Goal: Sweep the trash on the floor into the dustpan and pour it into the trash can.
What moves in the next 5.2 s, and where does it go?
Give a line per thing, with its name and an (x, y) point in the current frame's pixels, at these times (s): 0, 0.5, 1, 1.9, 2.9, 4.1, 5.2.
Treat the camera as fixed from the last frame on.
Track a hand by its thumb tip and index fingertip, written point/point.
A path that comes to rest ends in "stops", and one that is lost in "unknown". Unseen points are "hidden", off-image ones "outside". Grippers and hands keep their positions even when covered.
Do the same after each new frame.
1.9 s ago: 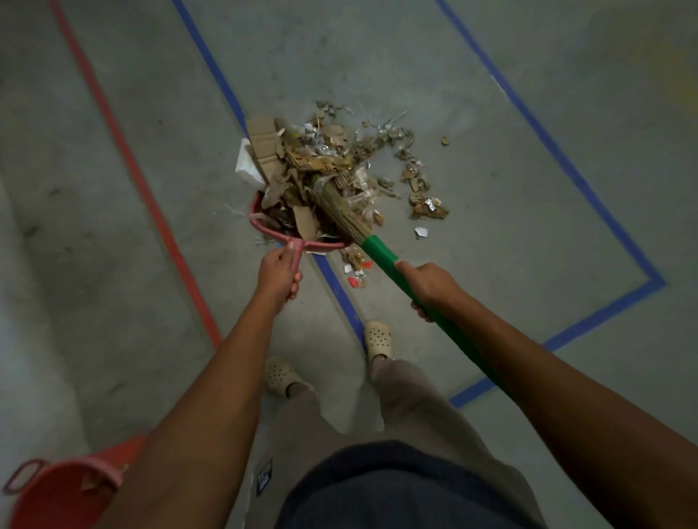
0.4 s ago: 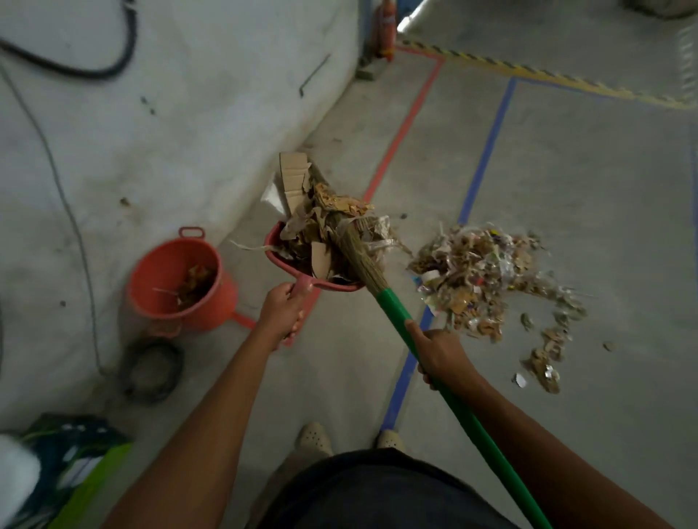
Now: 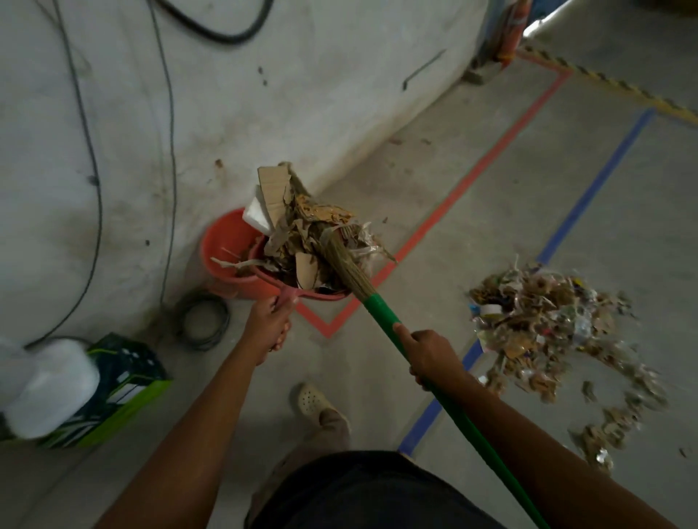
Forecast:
pink plastic dustpan: (303, 267) (218, 223) (213, 208) (211, 218) (210, 207) (214, 211) (225, 229)
grass broom with green handle: (384, 314) (287, 240) (268, 206) (253, 202) (244, 194) (271, 220) (304, 246)
bunch of cardboard scraps: (305, 235) (234, 218) (227, 231) (248, 247) (258, 248) stops
left hand: (294, 295)/(291, 312) (216, 251)/(217, 253) (211, 228)/(211, 234) (213, 225)/(209, 224) (206, 213)/(205, 213) (207, 221)/(205, 224) (216, 238)/(214, 240)
right hand: (396, 324)/(404, 356) (296, 242)/(311, 267) (274, 204)/(291, 223) (259, 208)/(259, 209) (253, 198)/(255, 206) (279, 224)/(282, 234) (309, 250)/(312, 268)

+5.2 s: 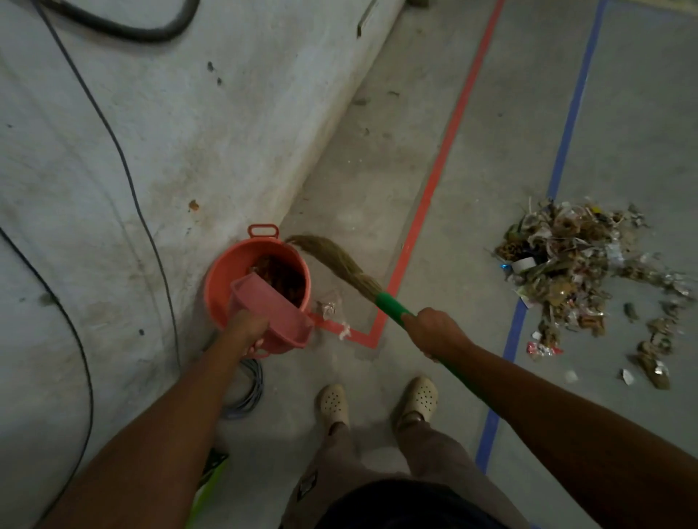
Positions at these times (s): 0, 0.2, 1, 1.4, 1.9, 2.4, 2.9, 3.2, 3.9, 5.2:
pink plastic dustpan: (270, 311) (268, 291) (340, 314) (380, 311) (448, 302) (509, 300) (528, 296) (523, 280) (512, 263) (549, 270)
grass broom with green handle: (395, 310) (374, 324) (393, 358) (487, 356) (512, 377) (606, 381) (601, 403) (554, 343) (601, 323) (570, 308)
pile of mixed paper and plastic litter: (567, 262) (567, 262) (567, 262) (567, 262) (567, 262) (567, 262) (567, 262) (582, 251) (561, 251) (564, 236)
left hand: (264, 325)/(266, 332) (257, 311)/(256, 330) (329, 334)/(324, 349) (370, 327)/(366, 339) (435, 316)/(431, 325) (492, 310)/(484, 317) (513, 299)/(502, 303) (508, 282)/(499, 285) (499, 260)/(488, 265) (542, 268)/(535, 274)
right hand: (407, 316)/(417, 335) (383, 333)/(389, 349) (394, 369)/(395, 376) (481, 369)/(480, 378) (510, 386)/(509, 398) (598, 388)/(591, 399) (593, 405)/(578, 412) (548, 347)/(540, 355) (606, 326)/(591, 336) (573, 313)/(566, 322)

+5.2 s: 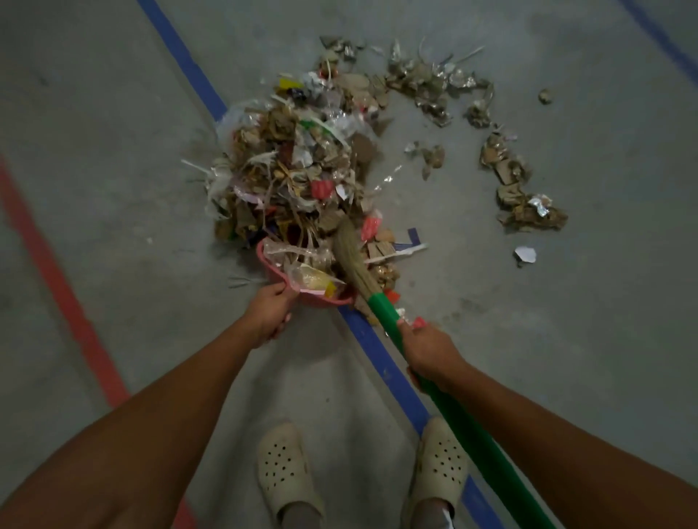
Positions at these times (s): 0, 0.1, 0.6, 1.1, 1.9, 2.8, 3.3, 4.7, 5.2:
pink plastic dustpan: (309, 270) (313, 268) (326, 266) hidden hidden hidden hidden outside hidden
grass broom with green handle: (387, 314) (398, 319) (529, 387) hidden hidden hidden hidden hidden hidden
bunch of clear plastic wrappers and scraps: (305, 249) (308, 244) (304, 206) hidden hidden hidden hidden hidden hidden
pile of mixed paper and plastic litter: (294, 164) (335, 165) stops
left hand: (295, 283)/(301, 295) (296, 280)/(305, 292) (299, 307)/(298, 345) unknown
right hand: (400, 319)/(406, 345) (412, 325)/(418, 349) (572, 399)/(584, 496) unknown

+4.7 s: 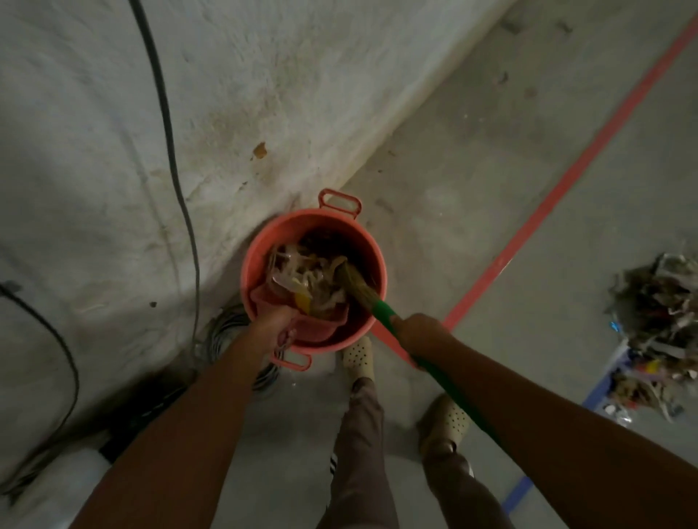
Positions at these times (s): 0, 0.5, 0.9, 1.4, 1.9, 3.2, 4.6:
pink plastic dustpan: (300, 305) (287, 319) (296, 355) (313, 425) (559, 438) outside outside
grass broom with green handle: (387, 316) (409, 345) (461, 430) outside outside outside outside
bunch of clear plastic wrappers and scraps: (303, 278) (294, 282) (335, 362) (335, 362) (335, 362) hidden hidden
left hand: (291, 317)/(291, 323) (279, 328)/(283, 335) unknown
right hand: (396, 320)/(404, 343) (429, 348)/(442, 382) unknown

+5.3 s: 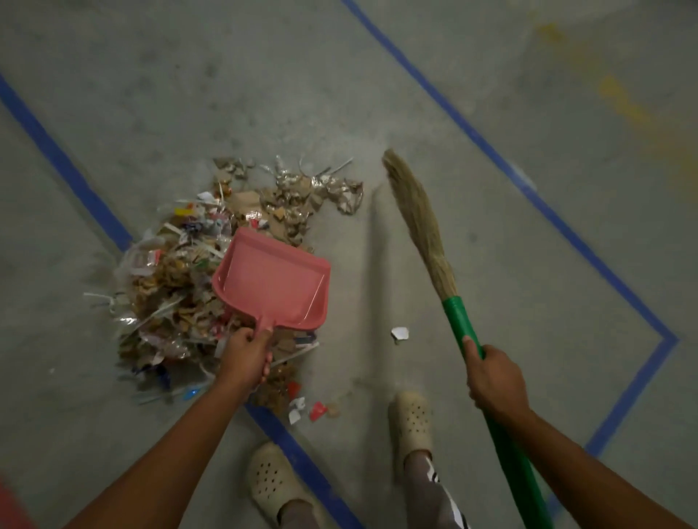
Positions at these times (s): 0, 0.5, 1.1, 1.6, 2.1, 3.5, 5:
pink plastic dustpan: (273, 280) (299, 269) (283, 272) (267, 325) (265, 366) outside (251, 403)
grass broom with green handle: (459, 319) (427, 278) (384, 190) (416, 289) (451, 388) (419, 524) (380, 375)
pile of mixed paper and plastic litter: (196, 278) (196, 278) (196, 278) (211, 277) (215, 274) (215, 274) (200, 299)
left hand: (270, 318)/(267, 345) (303, 299)/(305, 322) (295, 313)/(301, 323) (278, 370)/(281, 388) (256, 414)/(253, 447) outside (244, 424)/(241, 452)
right hand: (466, 337)/(469, 369) (434, 286)/(444, 308) (389, 191)/(402, 212) (433, 296)/(452, 306) (463, 413)/(475, 441) outside (391, 383)/(410, 398)

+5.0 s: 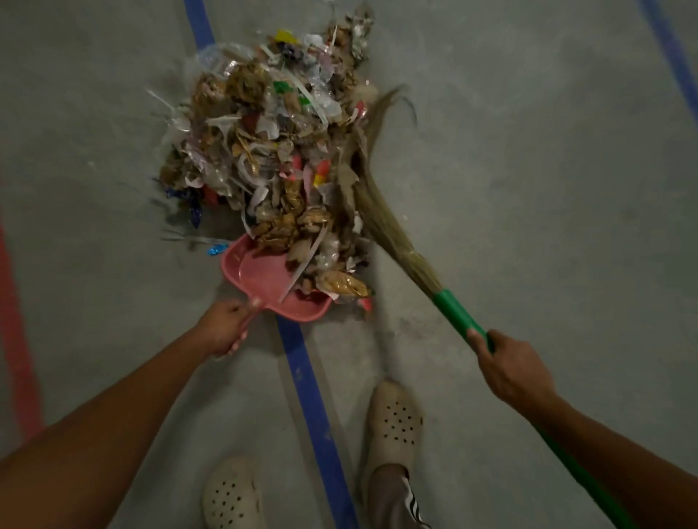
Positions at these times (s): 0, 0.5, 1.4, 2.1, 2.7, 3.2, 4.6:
pink plastic dustpan: (279, 275) (289, 270) (231, 254) hidden hidden hidden hidden
grass broom with green handle: (458, 313) (399, 283) (424, 426) hidden hidden hidden hidden
bunch of brown paper scraps with white strip: (311, 240) (311, 235) (224, 194) hidden hidden hidden hidden
pile of mixed paper and plastic litter: (267, 131) (265, 129) (294, 117) stops
left hand: (262, 293)/(246, 325) (271, 289)/(265, 321) (213, 300)/(224, 353) unknown
right hand: (472, 328)/(488, 360) (408, 292)/(414, 325) (459, 464)/outside unknown

